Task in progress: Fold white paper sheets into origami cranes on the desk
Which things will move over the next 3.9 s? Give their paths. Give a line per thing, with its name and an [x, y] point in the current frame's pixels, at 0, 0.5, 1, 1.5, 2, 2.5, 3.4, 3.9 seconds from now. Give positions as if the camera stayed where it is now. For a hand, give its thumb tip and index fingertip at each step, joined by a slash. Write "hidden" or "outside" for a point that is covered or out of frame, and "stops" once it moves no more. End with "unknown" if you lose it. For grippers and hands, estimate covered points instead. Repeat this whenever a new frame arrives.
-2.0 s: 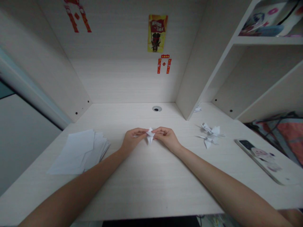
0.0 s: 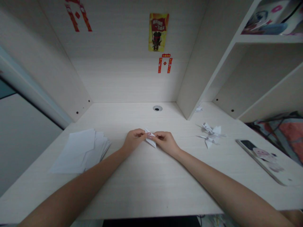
white folded paper crane: [151, 139] [150, 140] [150, 141] [148, 139] [145, 134] [151, 129] [148, 130] [148, 130]
left hand: [150, 134]/[150, 137] [147, 131]/[150, 134] [147, 131]/[149, 132] [148, 131]/[146, 137] [143, 127]/[145, 130] [146, 130]/[149, 131] stops
right hand: [150, 139]/[150, 141] [149, 141]/[151, 145] [149, 141]/[151, 146] [148, 141]/[152, 146] [149, 141]/[148, 143] [157, 133]/[152, 126] [153, 135]/[152, 129] [156, 132]/[153, 128]

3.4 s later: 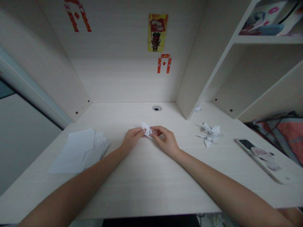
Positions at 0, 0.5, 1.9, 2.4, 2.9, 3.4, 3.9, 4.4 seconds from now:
left hand: [147, 131]/[149, 134] [146, 129]/[148, 133] [147, 130]/[148, 135] [147, 131]/[149, 135] [147, 131]/[150, 131] [147, 131]/[149, 124] stops
right hand: [153, 135]/[151, 129] [155, 132]/[153, 128] [151, 136]/[150, 134] [151, 136]/[150, 135] [153, 137]/[150, 133] [153, 138]/[150, 136] stops

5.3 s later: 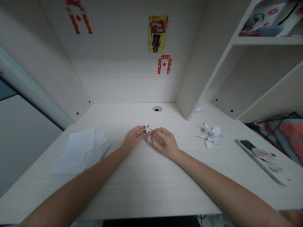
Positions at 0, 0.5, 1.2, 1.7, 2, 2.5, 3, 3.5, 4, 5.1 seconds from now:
left hand: [149, 135]/[149, 127] [149, 134]/[148, 126] [150, 135]/[148, 127] [149, 134]/[149, 129] [148, 131]/[148, 132] [150, 136]/[151, 129] [153, 143]/[152, 136] [152, 137]/[150, 128] [150, 136]/[149, 128] [148, 134]/[150, 128]
right hand: [153, 139]/[151, 139] [154, 138]/[149, 133] [153, 139]/[152, 138] [154, 138]/[149, 128] [155, 139]/[147, 130] [155, 138]/[148, 130] [155, 139]/[149, 133] [157, 137]/[149, 128] stops

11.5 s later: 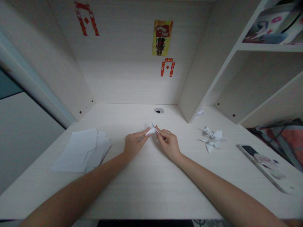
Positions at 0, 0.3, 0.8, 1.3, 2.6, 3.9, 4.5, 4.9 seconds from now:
white folded paper crane: [152, 131] [152, 130] [153, 129] [154, 129] [152, 136] stops
left hand: [150, 136]/[149, 129] [149, 136]/[150, 129] [147, 135]/[149, 129] [148, 136]/[151, 133] [148, 135]/[150, 131] [150, 134]/[150, 134] [150, 135]/[148, 127] [150, 134]/[150, 135]
right hand: [158, 134]/[154, 127] [158, 134]/[154, 128] [159, 132]/[156, 126] [158, 134]/[157, 122] [154, 137]/[152, 131] [154, 135]/[152, 134] [154, 136]/[157, 133] [154, 137]/[155, 130]

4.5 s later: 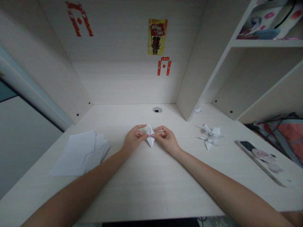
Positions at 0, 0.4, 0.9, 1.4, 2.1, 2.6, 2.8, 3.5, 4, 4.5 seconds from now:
left hand: [149, 135]/[147, 127] [149, 134]/[149, 135] [149, 134]/[148, 140] [147, 132]/[147, 140] [147, 134]/[148, 134] [146, 131]/[146, 135] [145, 131]/[145, 137] [145, 131]/[146, 135] [149, 135]/[149, 137] [146, 131]/[149, 134]
right hand: [153, 135]/[155, 132] [152, 137]/[153, 130] [152, 137]/[153, 129] [151, 138]/[151, 131] [149, 141]/[148, 140] [149, 141]/[154, 146] stops

